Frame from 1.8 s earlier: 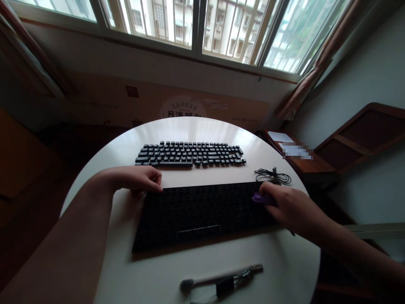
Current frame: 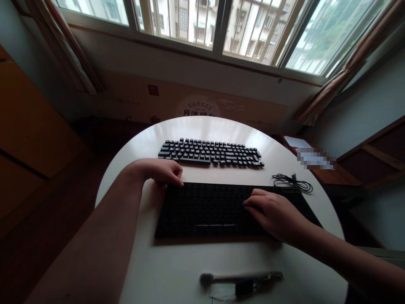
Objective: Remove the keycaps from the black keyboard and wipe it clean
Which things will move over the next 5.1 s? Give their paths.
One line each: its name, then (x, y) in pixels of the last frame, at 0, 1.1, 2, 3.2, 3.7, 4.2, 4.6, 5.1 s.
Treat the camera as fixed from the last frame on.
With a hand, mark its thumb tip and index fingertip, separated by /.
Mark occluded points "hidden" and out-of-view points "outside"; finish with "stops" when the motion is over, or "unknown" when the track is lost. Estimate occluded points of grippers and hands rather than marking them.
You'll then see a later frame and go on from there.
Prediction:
purple cleaning cloth: (246, 203) (181, 205) (218, 178) hidden hidden (220, 214) (210, 215) (179, 216)
left hand: (184, 189)/(175, 182) (182, 191)/(176, 184) (182, 192)/(174, 184) (198, 160)/(184, 174) (197, 174)/(183, 182) (191, 186)/(179, 184) (191, 192)/(178, 185) (186, 195)/(176, 184)
right hand: (248, 207)/(243, 209) (183, 211)/(185, 216) (226, 183)/(225, 184) unknown

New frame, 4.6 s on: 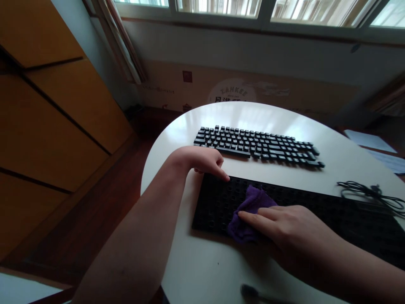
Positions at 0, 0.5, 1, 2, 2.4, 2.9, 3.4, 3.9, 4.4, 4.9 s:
purple cleaning cloth: (252, 214) (217, 207) (245, 211) outside (322, 208) (294, 206) (294, 213) (276, 202) (267, 199) (269, 202)
left hand: (230, 183)/(214, 173) (223, 185)/(213, 171) (220, 184)/(213, 171) (223, 176)/(219, 170) (269, 183)/(262, 178) (266, 188)/(260, 180) stops
right hand: (267, 233)/(241, 223) (230, 224)/(223, 225) (271, 228)/(248, 218) outside (338, 218)/(329, 210) (306, 224)/(297, 221) (310, 220)/(295, 219) (289, 221)/(277, 215) (280, 210)/(269, 203) (277, 222)/(268, 222)

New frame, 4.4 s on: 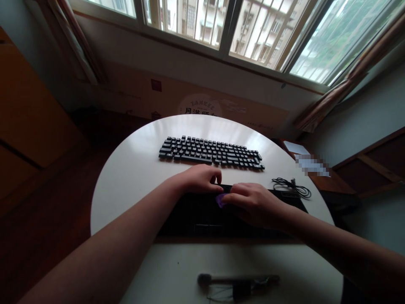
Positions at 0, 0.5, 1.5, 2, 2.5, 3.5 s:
purple cleaning cloth: (221, 200) (223, 202) hidden hidden (283, 229) (212, 217)
right hand: (229, 208)/(223, 203) (228, 218)/(222, 219) unknown

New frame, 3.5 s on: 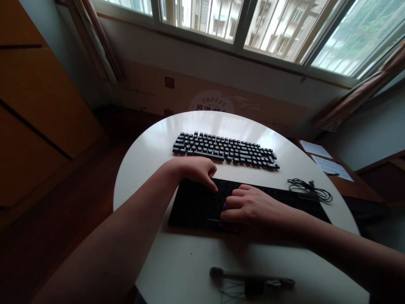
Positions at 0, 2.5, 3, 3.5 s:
purple cleaning cloth: (225, 211) hidden hidden (343, 200)
left hand: (217, 193)/(206, 179) (163, 97)/(162, 118) unknown

